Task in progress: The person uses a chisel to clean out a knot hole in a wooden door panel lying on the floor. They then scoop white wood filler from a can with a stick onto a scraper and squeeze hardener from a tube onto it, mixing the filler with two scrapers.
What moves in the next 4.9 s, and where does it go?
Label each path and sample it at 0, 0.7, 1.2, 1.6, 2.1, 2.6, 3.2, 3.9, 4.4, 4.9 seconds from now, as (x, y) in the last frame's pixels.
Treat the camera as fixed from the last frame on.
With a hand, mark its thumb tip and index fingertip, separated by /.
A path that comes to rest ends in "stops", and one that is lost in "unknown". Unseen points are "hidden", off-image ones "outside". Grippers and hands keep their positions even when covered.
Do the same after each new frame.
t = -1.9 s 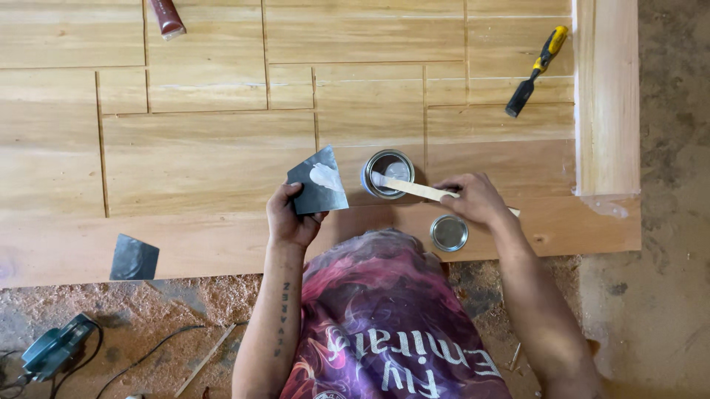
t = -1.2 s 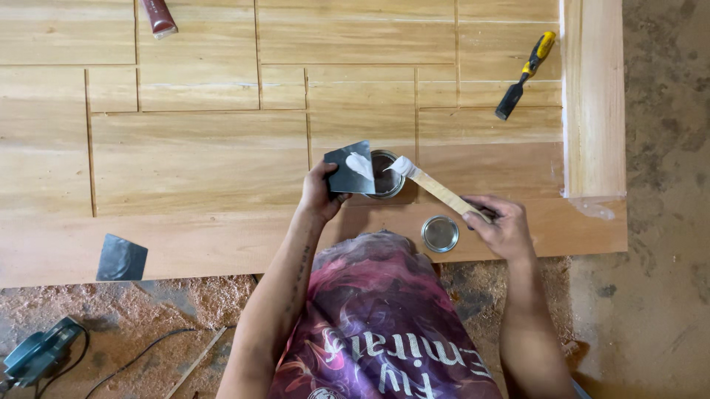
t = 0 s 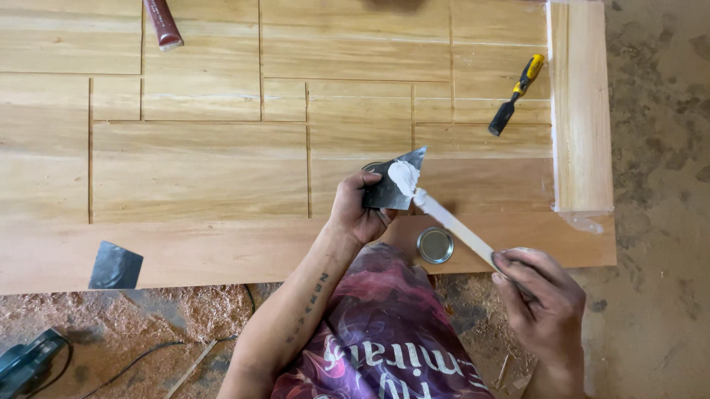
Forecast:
dark metal scraper with white filler: (394, 181) (395, 187) (393, 202) (400, 204) (395, 195) (399, 198) (397, 192) (381, 190) (357, 175) (308, 199)
flat wooden stick: (466, 236) (474, 234) (455, 250) (452, 246) (467, 235) (442, 216) (447, 219) (427, 232) (404, 194) (389, 169)
left hand: (377, 172)/(400, 166) (378, 177)/(399, 171) (375, 187)/(393, 179) (382, 191)/(401, 188) (378, 184)/(398, 181) (385, 186)/(401, 184) (383, 184)/(399, 180) (367, 184)/(378, 179) (339, 160)/(350, 151) (290, 192)/(299, 186)
right hand: (498, 270)/(499, 254) (504, 274)/(503, 252) (498, 294)/(486, 261) (488, 283)/(477, 250) (493, 280)/(491, 247) (452, 256)/(456, 237) (452, 264)/(460, 238) (448, 284)/(448, 257) unknown

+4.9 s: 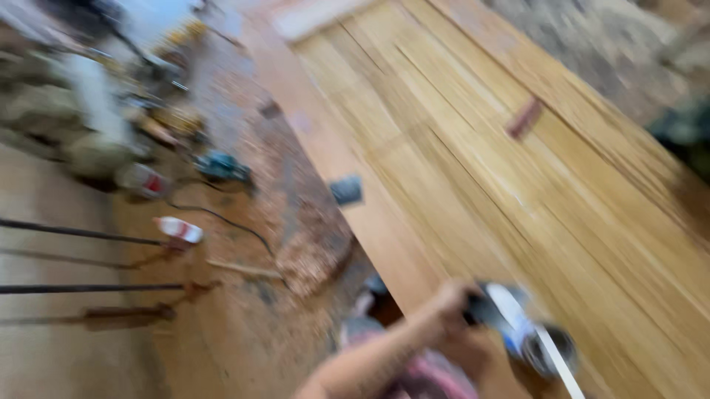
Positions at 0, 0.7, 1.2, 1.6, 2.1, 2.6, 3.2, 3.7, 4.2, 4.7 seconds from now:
dark metal scraper with white filler: (495, 304) (448, 307) (423, 310) (369, 225) (322, 177) (325, 179) (346, 231) (351, 219) (339, 207) (326, 184)
blue can of wood filler: (539, 347) (539, 347) (523, 339) (535, 249) (535, 197) stops
flat wooden stick: (558, 364) (546, 371) (534, 342) (552, 253) (582, 237) stops
red hardener tube: (525, 117) (525, 117) (525, 117) (525, 117) (525, 117) (494, 148) (419, 240) (433, 277) (397, 227) (404, 206)
left hand: (491, 286)/(499, 290) (425, 297)/(434, 298) (403, 302)/(419, 294) (355, 238)/(374, 229) (307, 197)/(317, 191) (316, 205)/(322, 198) (353, 255)/(349, 244) (357, 241)/(356, 231) (342, 235)/(344, 222) (313, 203)/(324, 200)
right hand: (562, 382)/(579, 363) outside/(566, 374) (513, 359)/(547, 323) (533, 267)/(575, 241) (551, 176)/(588, 169) (497, 185)/(508, 182) (407, 277)/(422, 263) (426, 314)/(439, 299) (391, 259)/(406, 249) (398, 239)/(427, 224)

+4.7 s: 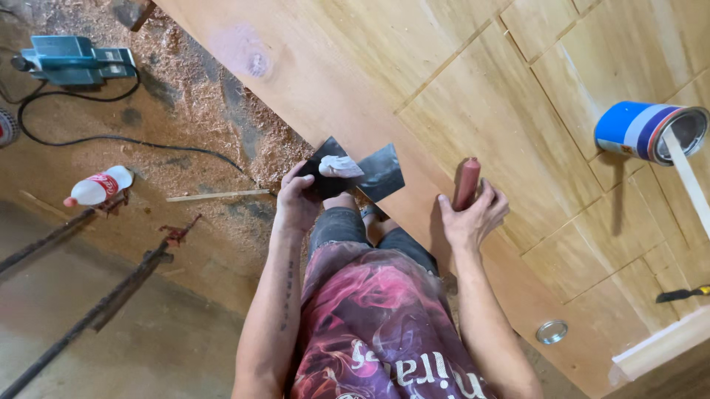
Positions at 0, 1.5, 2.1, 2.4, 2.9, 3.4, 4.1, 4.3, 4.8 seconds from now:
dark metal scraper with white filler: (332, 170) (383, 120) (371, 111) stops
red hardener tube: (466, 185) (509, 244) (479, 212) (498, 197) (549, 221) (617, 258) (623, 309) (608, 311) (561, 271)
left hand: (308, 181)/(317, 162) (369, 121)/(364, 105) (353, 126)/(341, 123) (437, 215)/(440, 209) (475, 225)/(482, 218) (505, 263)/(515, 259) (496, 300)/(486, 300) (484, 303)/(485, 303) (455, 261)/(456, 265)
right hand: (439, 197)/(482, 178) (473, 228)/(515, 215) (465, 202)/(479, 176) (481, 193)/(495, 167) (482, 224)/(483, 212) (526, 232)/(504, 225) (577, 243)/(549, 227) (574, 242)/(546, 227) (568, 231)/(554, 208)

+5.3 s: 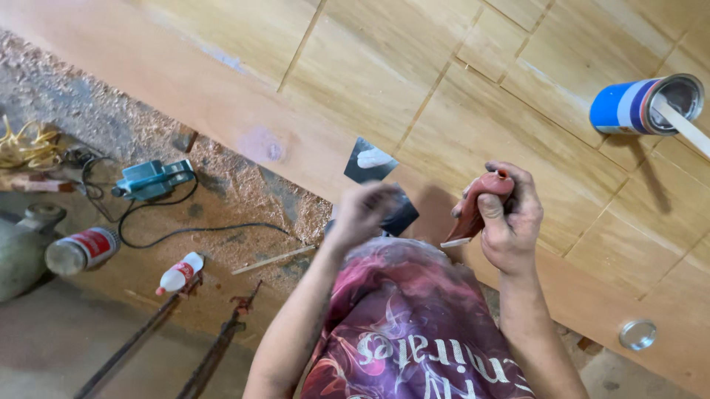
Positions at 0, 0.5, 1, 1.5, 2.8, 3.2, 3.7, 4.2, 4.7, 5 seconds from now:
dark metal scraper with white filler: (368, 162) (375, 170) (372, 159) (389, 231) (479, 236) (502, 253) (506, 272) (503, 275) (503, 276) (497, 274)
red hardener tube: (478, 205) (468, 201) (470, 205) (476, 230) (549, 266) (570, 280) (569, 280) (567, 280) stops
left hand: (396, 203)/(398, 190) (356, 152)/(363, 146) (348, 149)/(350, 142) (376, 210)/(391, 201) (438, 239)/(474, 204) (468, 261)/(496, 217) (476, 282)/(502, 237) (474, 289)/(500, 240) (477, 291)/(498, 244) (469, 290)/(491, 238)
right hand: (485, 197)/(492, 170) (470, 192)/(477, 171) (470, 195)/(476, 175) (470, 222)/(470, 206) (537, 266)/(543, 255) (567, 286)/(569, 277) (578, 293)/(582, 290) (574, 295)/(574, 284) (577, 294)/(569, 277) (575, 291)/(574, 278)

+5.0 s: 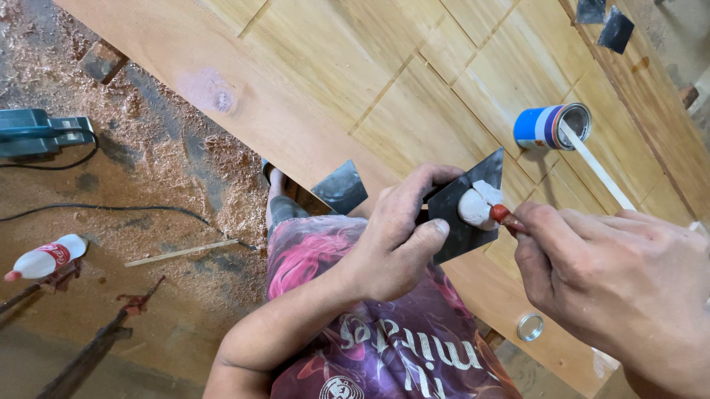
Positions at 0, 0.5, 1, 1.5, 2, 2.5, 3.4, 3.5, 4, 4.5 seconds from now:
dark metal scraper with white filler: (467, 206) (464, 208) (467, 211) (466, 208) (456, 208) (372, 187) (290, 104) (292, 94) (311, 148) (330, 204)
dark metal scraper: (341, 188) (341, 188) (341, 188) (341, 188) (341, 188) (339, 192) (336, 197) (336, 195) (371, 203) (427, 241)
red hardener tube: (514, 222) (541, 230) (525, 231) (565, 251) (590, 248) (481, 197) (503, 156) stops
left hand: (436, 227)/(460, 177) (432, 219)/(456, 177) (433, 223)/(461, 181) (431, 215)/(460, 178) (419, 212)/(447, 177) (337, 175)/(367, 154) (249, 77)/(287, 75) (256, 69)/(294, 65) (282, 119)/(311, 114) (304, 173)/(344, 170)
right hand: (525, 231)/(526, 217) (543, 233)/(546, 214) (533, 238)/(533, 220) (560, 243)/(567, 225) (576, 243)/(594, 219) (494, 177)/(497, 166) (328, 237)/(347, 190) (330, 225)/(347, 185) (371, 217)/(378, 209) (434, 234)/(437, 214)

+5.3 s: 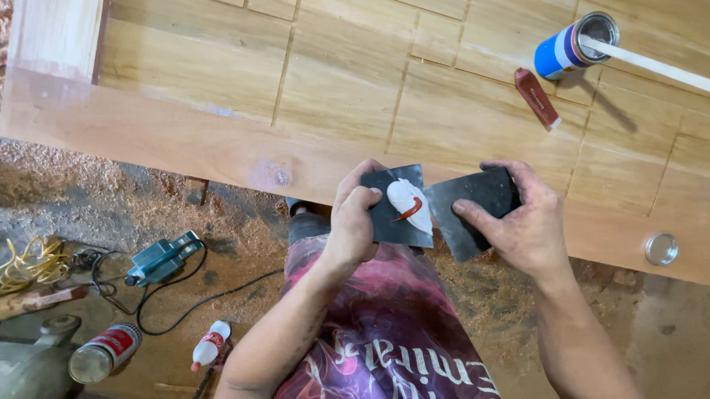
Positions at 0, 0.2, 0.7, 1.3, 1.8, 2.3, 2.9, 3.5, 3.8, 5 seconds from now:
dark metal scraper with white filler: (399, 206) (397, 204) (394, 199) (382, 200) (349, 196) (349, 215) (347, 218) (337, 223) (337, 222) (355, 221)
dark metal scraper: (470, 211) (470, 215) (461, 234) (436, 202) (398, 221) (408, 214) (408, 223) (395, 237) (393, 251) (406, 207)
left hand: (375, 193)/(389, 177) (371, 197)/(379, 175) (372, 196)/(387, 179) (356, 190)/(375, 180) (324, 201)/(343, 191) (325, 206)/(339, 193) (322, 209)/(336, 196) (311, 214)/(328, 204) (309, 213)/(325, 201) (324, 212)/(327, 191)
right hand: (459, 203)/(485, 168) (455, 210)/(479, 174) (446, 236)/(461, 191) (455, 240)/(423, 215) (411, 265)/(375, 234) (416, 250)/(383, 229) (413, 278)/(376, 238) (405, 280)/(370, 247) (410, 293)/(372, 259) (415, 263)/(378, 230)

